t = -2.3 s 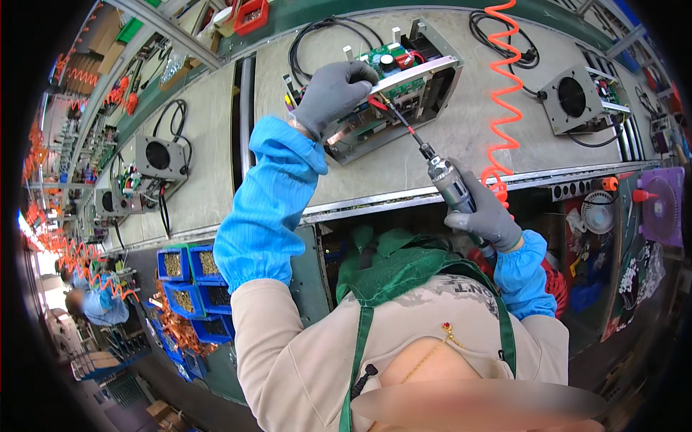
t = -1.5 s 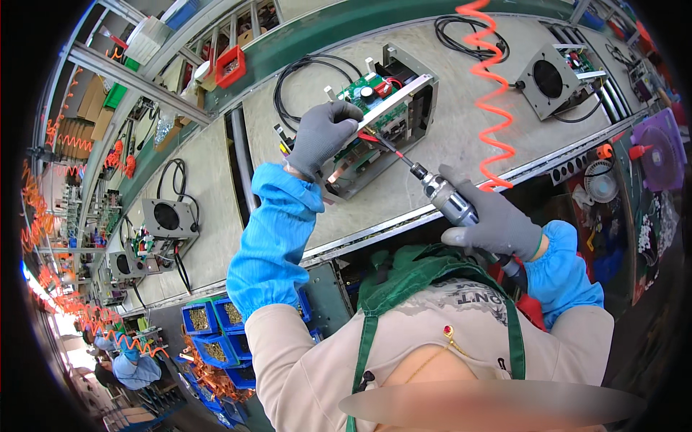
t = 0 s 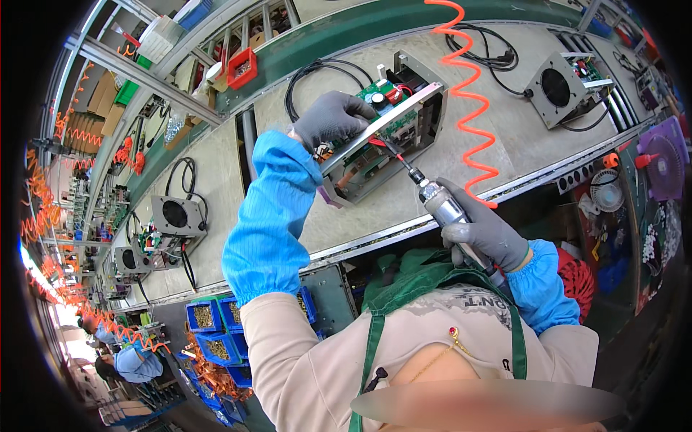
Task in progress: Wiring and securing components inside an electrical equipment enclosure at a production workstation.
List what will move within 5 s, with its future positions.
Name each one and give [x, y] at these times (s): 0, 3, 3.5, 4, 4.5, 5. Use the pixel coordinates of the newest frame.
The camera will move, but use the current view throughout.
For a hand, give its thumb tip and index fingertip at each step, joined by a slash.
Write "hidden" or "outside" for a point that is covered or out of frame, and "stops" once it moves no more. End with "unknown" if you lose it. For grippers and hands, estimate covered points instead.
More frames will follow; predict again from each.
silver pneumatic screwdriver: [443, 207] [469, 165] [469, 165] [469, 165] [482, 193] [525, 197]

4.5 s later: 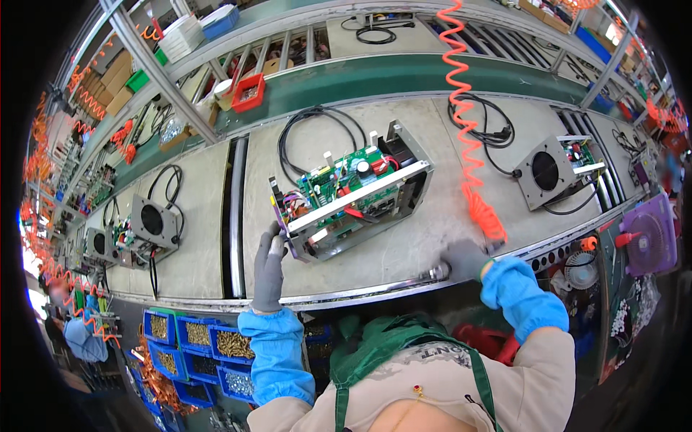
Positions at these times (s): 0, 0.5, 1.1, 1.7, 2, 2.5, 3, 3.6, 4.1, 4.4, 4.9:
open electrical enclosure with circuit board: [349, 194] [346, 194] [357, 196] [395, 202] [386, 208] [337, 228] [372, 200] [381, 195] stops
silver pneumatic screwdriver: [449, 270] [489, 281] [427, 181] [450, 206] [445, 204] [445, 204] [467, 251] [483, 292] [406, 299] [375, 315] [378, 324]
left hand: [276, 239]/[277, 224] [249, 191]/[265, 181] [288, 237]/[297, 230] [353, 162]/[352, 149] [342, 164]/[342, 157] [276, 232]/[272, 228] [335, 260]/[312, 249] [352, 256]/[321, 237] [233, 344]/[227, 339] [232, 342]/[229, 340] [275, 308]/[274, 298]
right hand: [453, 273]/[450, 264] [478, 294]/[473, 283] [420, 164]/[420, 164] [448, 246]/[453, 223] [383, 312]/[399, 295] [384, 293]/[389, 257] [453, 232]/[459, 196] [499, 294]/[485, 285] [425, 303]/[410, 295] [395, 319]/[383, 306] [409, 341]/[375, 294]

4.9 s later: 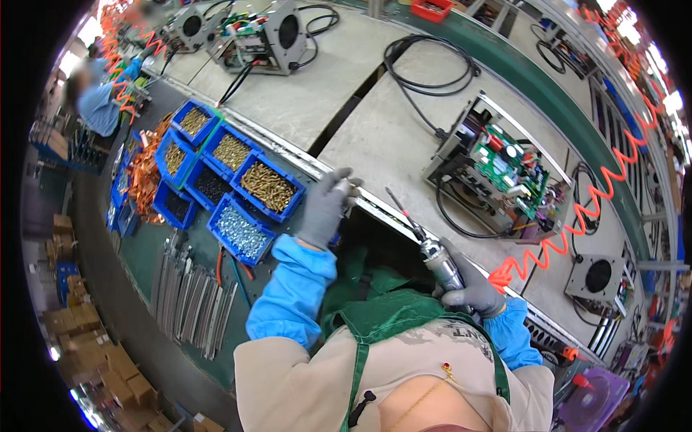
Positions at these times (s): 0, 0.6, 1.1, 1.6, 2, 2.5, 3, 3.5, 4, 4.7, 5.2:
silver pneumatic screwdriver: [443, 268] [449, 278] [417, 274] [426, 267] [432, 269] [457, 275] [491, 301] [484, 336] [463, 328] [465, 323] [468, 320]
long metal rail: hidden hidden hidden [204, 312] [191, 295] [216, 223] [182, 175] [515, 184] [511, 176] stops
long metal rail: hidden hidden hidden [198, 308] [186, 292] [200, 226] [203, 227] [210, 228] stops
small brass screw: hidden [402, 196] [350, 196] [364, 194] [375, 196] [415, 196] [468, 202] [497, 245] [491, 239] stops
left hand: [346, 183]/[351, 174] [398, 190]/[404, 181] [345, 216]/[350, 202] [208, 301]/[199, 296] [190, 277]/[179, 270] [209, 251]/[201, 241] [194, 199]/[193, 183] [509, 191]/[531, 188] [504, 178]/[523, 178] [506, 180]/[526, 178] [508, 185]/[526, 181]
right hand: [448, 303]/[443, 242] [446, 310]/[454, 249] [439, 301]/[421, 282] [445, 286]/[431, 271] [447, 288]/[435, 274] [466, 298]/[455, 280] [488, 330]/[479, 297] [466, 362]/[467, 330] [439, 354]/[444, 324] [441, 348]/[445, 318] [442, 344]/[447, 316]

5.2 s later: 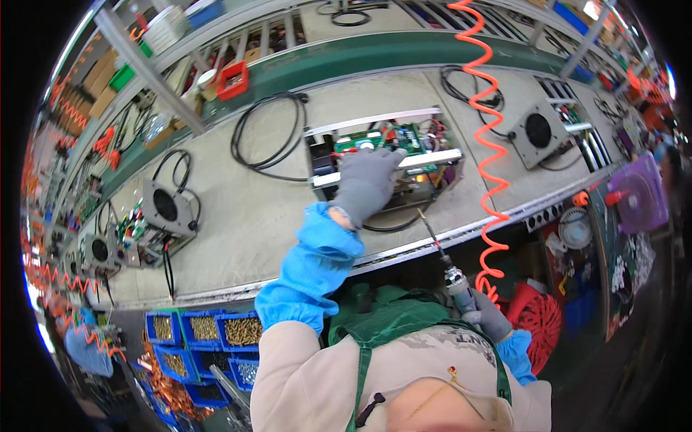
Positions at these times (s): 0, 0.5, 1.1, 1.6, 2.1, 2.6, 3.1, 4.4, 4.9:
silver pneumatic screwdriver: [460, 292] [460, 293] [448, 266] [443, 266] [445, 267] [443, 266] [442, 257] [477, 247] [471, 252]
long metal rail: [389, 166] [392, 165] [390, 166] [389, 167] [390, 167] [390, 166] [409, 166] stops
small brass screw: [421, 213] [420, 208] [408, 174] [406, 173] [406, 174] [406, 174] hidden hidden hidden
left hand: [391, 172]/[401, 153] [393, 170]/[404, 155] [395, 168]/[406, 153] [397, 168]/[407, 154] [397, 170]/[405, 155] [396, 171]/[405, 157] [335, 201]/[320, 176] [250, 368]/[245, 369] [391, 181]/[391, 174]
right hand: [463, 319]/[451, 295] [461, 319]/[449, 295] [445, 299]/[439, 264] [432, 299]/[443, 256] [446, 297]/[437, 266] [444, 286]/[441, 247] [443, 287]/[449, 233] [490, 261]/[474, 225] [486, 271]/[476, 228]

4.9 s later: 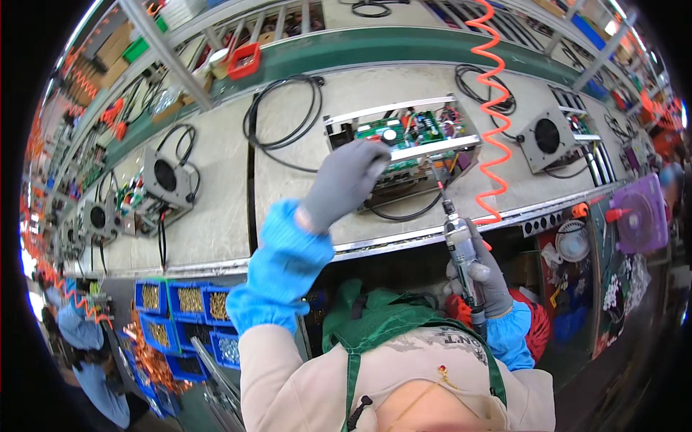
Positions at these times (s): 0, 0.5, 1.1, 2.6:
silver pneumatic screwdriver: [461, 246] [456, 248] [455, 248] [442, 265]
left hand: [383, 164]/[384, 157] [418, 143]/[420, 140] [416, 163]/[419, 144] [226, 301]/[218, 295]
right hand: [474, 267]/[468, 223] [463, 270]/[462, 225] [467, 276]/[463, 225] [468, 277]/[436, 258]

